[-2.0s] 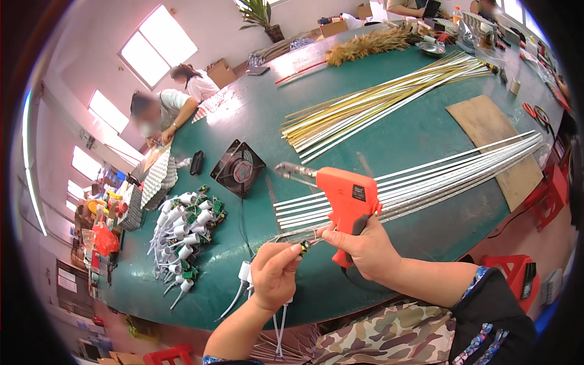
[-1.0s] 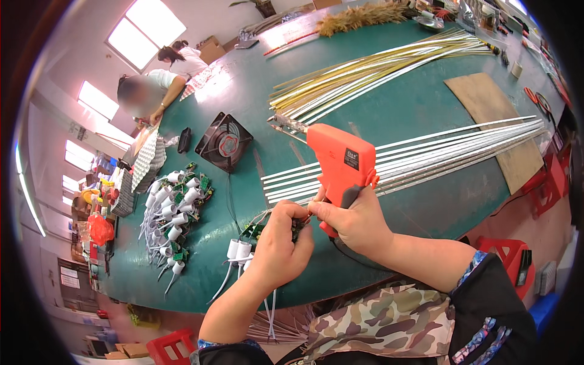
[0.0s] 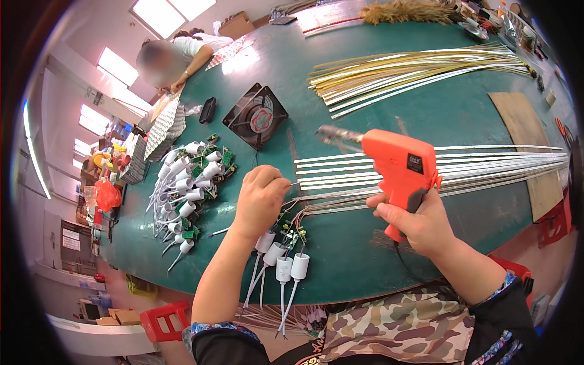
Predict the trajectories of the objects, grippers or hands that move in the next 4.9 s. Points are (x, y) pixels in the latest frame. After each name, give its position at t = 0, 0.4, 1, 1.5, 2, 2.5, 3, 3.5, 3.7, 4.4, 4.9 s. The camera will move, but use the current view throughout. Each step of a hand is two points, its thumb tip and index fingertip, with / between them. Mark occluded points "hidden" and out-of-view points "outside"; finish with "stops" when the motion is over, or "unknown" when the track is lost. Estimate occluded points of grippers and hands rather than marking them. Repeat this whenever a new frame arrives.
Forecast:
orange soldering gun: (400, 164) (389, 175) (371, 198) (359, 200) (360, 200) (374, 188) (376, 186) (370, 188) (364, 192) (360, 195) (369, 188)
right hand: (383, 211)/(382, 183) (382, 219)/(376, 185) (372, 232)/(366, 204) (363, 234)/(355, 200) (365, 235)/(357, 202) (373, 228)/(367, 198) (374, 226)/(370, 191) (371, 226)/(366, 196) (366, 228)/(361, 196) (365, 230)/(359, 204) (370, 226)/(365, 194)

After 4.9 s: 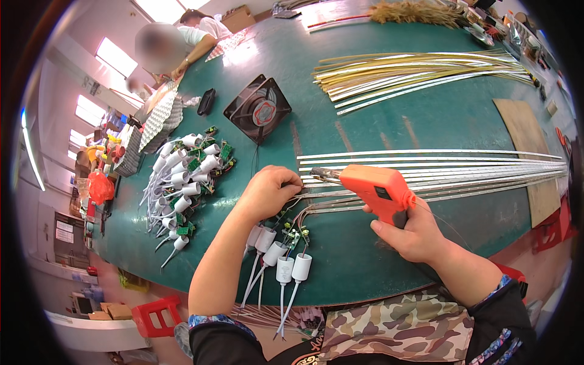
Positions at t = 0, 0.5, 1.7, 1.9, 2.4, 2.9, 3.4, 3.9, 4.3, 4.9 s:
orange soldering gun: (376, 188) (379, 187) (368, 197) (366, 198) (379, 189) (385, 182) (419, 167) (420, 163) (427, 160) (364, 164)
LED driver board with white cap and cable: hidden hidden hidden hidden hidden hidden hidden (183, 226) (175, 219) (335, 210)
long white LED strip: (440, 181) (440, 181) (440, 181) (440, 181) (440, 181) (440, 181) (457, 184) (453, 179) stops
left hand: (296, 189)/(296, 186) (293, 199)/(295, 193) (297, 188)/(298, 186) (297, 189)/(298, 187) (295, 189)/(298, 187) (286, 192)/(286, 182) (282, 227)/(284, 216) (189, 236)/(189, 223) (171, 211)/(169, 201) (331, 190)/(327, 180)
right hand: (376, 227)/(372, 194) (379, 226)/(375, 189) (372, 232)/(366, 200) (372, 232)/(367, 204) (380, 227)/(376, 191) (384, 222)/(382, 185) (407, 209)/(408, 170) (409, 206)/(409, 165) (415, 195)/(408, 169) (345, 212)/(370, 149)

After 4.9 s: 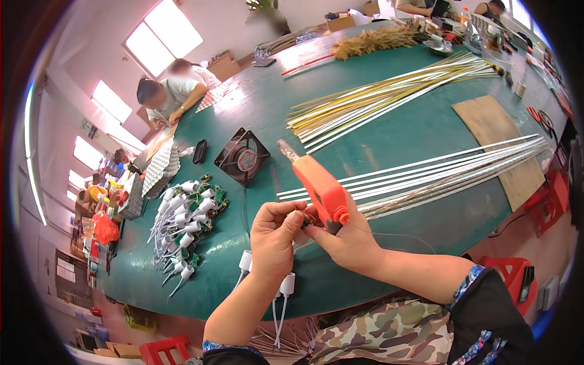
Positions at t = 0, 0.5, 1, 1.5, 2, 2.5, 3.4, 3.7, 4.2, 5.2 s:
orange soldering gun: (321, 190) (309, 202) (331, 185) (334, 185) (363, 168) (345, 191) (329, 213) (333, 208) stops
LED driver board with white cap and cable: (302, 228) (305, 238) (301, 263) (309, 257) (277, 246) (256, 237) (258, 239) stops
left hand: (296, 213)/(293, 206) (296, 216)/(293, 214) (317, 237)/(318, 233) (320, 226)/(319, 229) (236, 196)/(235, 193) (279, 211)/(274, 218) unknown
right hand: (312, 230)/(325, 177) (319, 234)/(310, 184) (334, 221)/(327, 185) (327, 223)/(331, 190) (343, 208)/(346, 184) (342, 225)/(339, 201) (332, 240)/(328, 214) (335, 237)/(332, 211) stops

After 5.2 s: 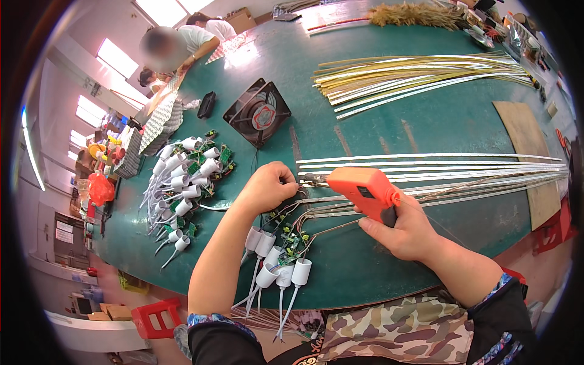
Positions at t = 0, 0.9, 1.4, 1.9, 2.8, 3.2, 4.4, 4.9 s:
orange soldering gun: (362, 190) (363, 189) (371, 184) (373, 182) (372, 182) (370, 185) (374, 182) (374, 180)
right hand: (364, 223)/(363, 191) (364, 225)/(363, 194) (371, 219)/(370, 183) (372, 219)/(371, 180) (371, 220)/(371, 182) (371, 220)/(370, 185) (372, 219)/(372, 184) (374, 217)/(374, 179)

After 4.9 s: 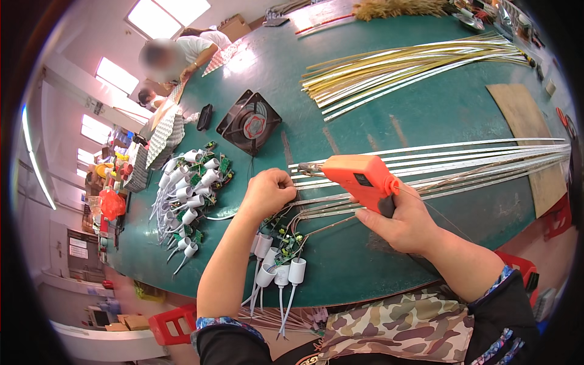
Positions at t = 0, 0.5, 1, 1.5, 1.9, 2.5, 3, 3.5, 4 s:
orange soldering gun: (360, 179) (365, 172) (400, 152) (394, 154) (384, 161) (357, 171) (351, 172) (351, 169) (364, 164)
LED driver board with white cap and cable: hidden (271, 197) (260, 232) (253, 238) stops
LED driver board with white cap and cable: (191, 249) (191, 249) (191, 249) (198, 242) (236, 231) (344, 220) (352, 222) (330, 231) (325, 245)
long white LED strip: (435, 167) (438, 165) (453, 173) (442, 177) stops
left hand: (290, 191)/(288, 189) (282, 200)/(278, 187) (282, 260)/(283, 239) (204, 237)/(196, 227) (224, 225)/(225, 208) (341, 217)/(340, 198) (346, 219)/(347, 200) (342, 226)/(340, 220) (339, 215)/(333, 216)
right hand: (361, 215)/(360, 178) (365, 209)/(365, 172) (390, 194)/(390, 157) (387, 194)/(385, 157) (379, 190)/(369, 176) (353, 216)/(354, 168) (362, 207)/(365, 160) (357, 213)/(357, 171) (353, 212)/(354, 172)

